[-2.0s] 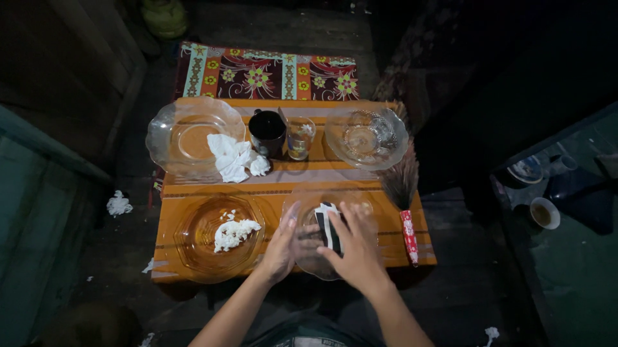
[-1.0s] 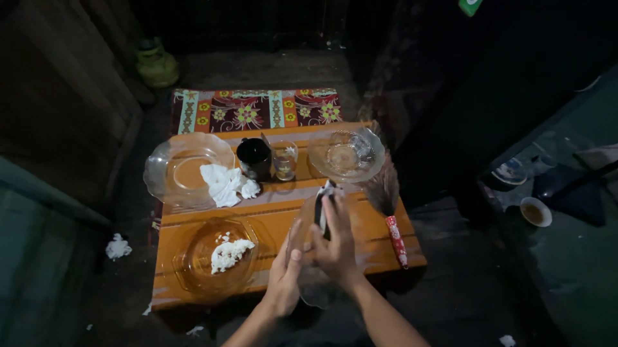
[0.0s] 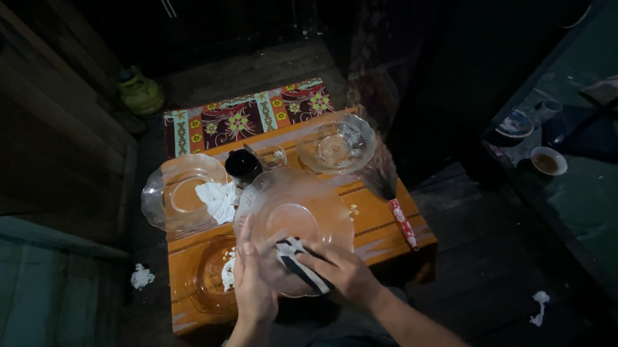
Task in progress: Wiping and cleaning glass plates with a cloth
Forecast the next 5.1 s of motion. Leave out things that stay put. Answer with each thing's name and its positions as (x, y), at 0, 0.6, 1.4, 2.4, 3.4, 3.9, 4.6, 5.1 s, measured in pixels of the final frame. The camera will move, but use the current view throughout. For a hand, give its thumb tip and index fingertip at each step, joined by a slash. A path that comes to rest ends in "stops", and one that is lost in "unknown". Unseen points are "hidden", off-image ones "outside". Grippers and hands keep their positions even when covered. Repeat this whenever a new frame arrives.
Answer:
clear scalloped glass plate: (295, 231) (311, 280) (291, 236) (295, 247) (306, 243) (329, 250) (329, 244) (329, 242)
black and white striped cloth: (303, 264) (383, 268) (323, 220) (323, 200) (321, 221) (348, 243) (362, 235) (362, 232)
left hand: (247, 245)/(248, 219) (213, 279)/(230, 235) (267, 259)/(279, 249) (285, 259)/(301, 252) (299, 260)/(311, 254) (314, 297)/(330, 278) (314, 299)/(326, 285) (332, 312)/(335, 285)
right hand: (312, 273)/(297, 259) (372, 295)/(367, 257) (327, 238)/(324, 214) (319, 224)/(316, 189) (319, 244)/(316, 214) (399, 211)/(342, 213) (394, 228)/(358, 209) (392, 229)/(362, 207)

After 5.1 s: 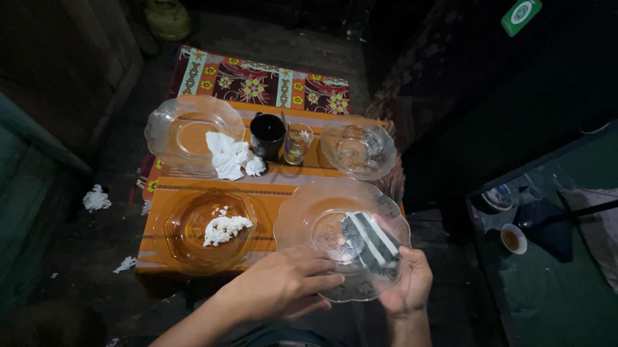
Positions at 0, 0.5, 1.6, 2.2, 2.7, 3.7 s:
clear scalloped glass plate: (342, 238) (342, 237) (324, 247) (320, 246) (315, 243) (303, 217)
black and white striped cloth: (370, 240) (371, 243) (369, 218) (291, 236) (322, 204) (276, 252)
left hand: (331, 305)/(341, 281) (325, 290)/(330, 276) (282, 252)/(293, 211) (280, 248)/(294, 210) (271, 244)/(287, 209) (258, 229)/(273, 190)
right hand: (403, 248)/(377, 218) (401, 249)/(375, 217) (355, 233)/(377, 211) (289, 248)/(295, 213) (304, 219)/(320, 187) (280, 279)/(274, 246)

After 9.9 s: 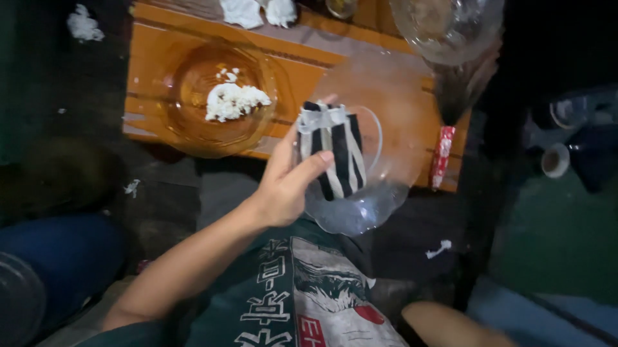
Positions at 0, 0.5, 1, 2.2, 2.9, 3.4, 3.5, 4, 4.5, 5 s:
clear scalloped glass plate: (365, 143) (367, 150) (365, 156) (366, 143) (355, 141) (360, 130) (365, 135) (358, 131) (384, 154) (402, 172)
black and white striped cloth: (331, 149) (358, 133) (343, 123) (483, 141) (425, 109) (348, 151) (364, 119) (396, 99) (387, 136) (461, 169)
left hand: (333, 153)/(340, 113) (328, 153)/(341, 110) (318, 142)/(333, 102) (310, 153)/(320, 154) (324, 144)/(340, 148) (309, 138)/(300, 164) (316, 140)/(321, 159) (302, 122)/(329, 134) (370, 213)/(350, 205) (349, 186)/(383, 166)

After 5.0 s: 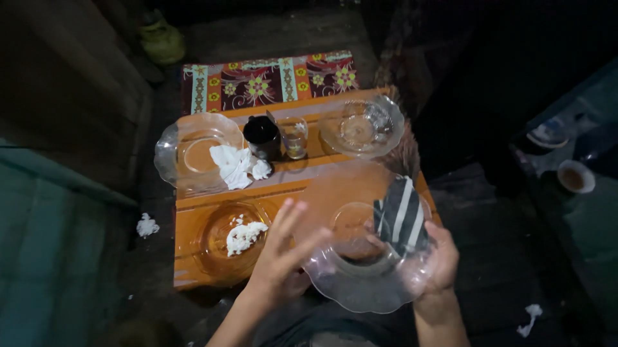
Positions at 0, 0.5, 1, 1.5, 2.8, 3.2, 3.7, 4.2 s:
clear scalloped glass plate: (362, 236) (341, 251) (358, 233) (361, 261) (322, 237) (298, 228) (315, 233) (310, 231)
black and white striped cloth: (401, 218) (393, 218) (339, 220) (330, 249) (278, 238) (291, 240) (314, 195) (293, 241)
left hand: (321, 259)/(326, 235) (330, 291)/(312, 227) (333, 268)/(322, 214) (330, 288)/(332, 234) (273, 259)/(291, 223) (250, 242)/(271, 204) (275, 239)/(289, 203) (274, 238)/(293, 214)
right hand: (424, 225)/(396, 199) (388, 221)/(383, 209) (355, 241)/(338, 217) (340, 267)/(337, 234) (297, 256)/(287, 229) (302, 259)/(293, 232) (312, 226)/(312, 194) (305, 264)/(293, 231)

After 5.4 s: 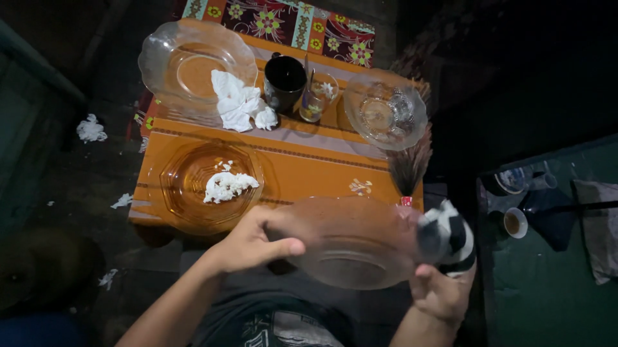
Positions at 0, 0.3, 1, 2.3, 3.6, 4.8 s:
clear scalloped glass plate: (346, 242) (340, 218) (327, 226) (328, 212) (316, 224) (308, 230)
black and white striped cloth: (446, 238) (421, 231) (362, 180) (343, 201) (384, 205) (276, 222)
left hand: (303, 245)/(311, 236) (304, 226)/(298, 240) (313, 226)/(325, 241) (310, 231)/(292, 248) (263, 238)/(277, 188) (264, 230)/(279, 192)
right hand: (419, 265)/(449, 208) (395, 242)/(427, 232) (353, 208)/(360, 179) (334, 231)/(343, 205) (371, 216)/(384, 197) (288, 252)/(275, 234)

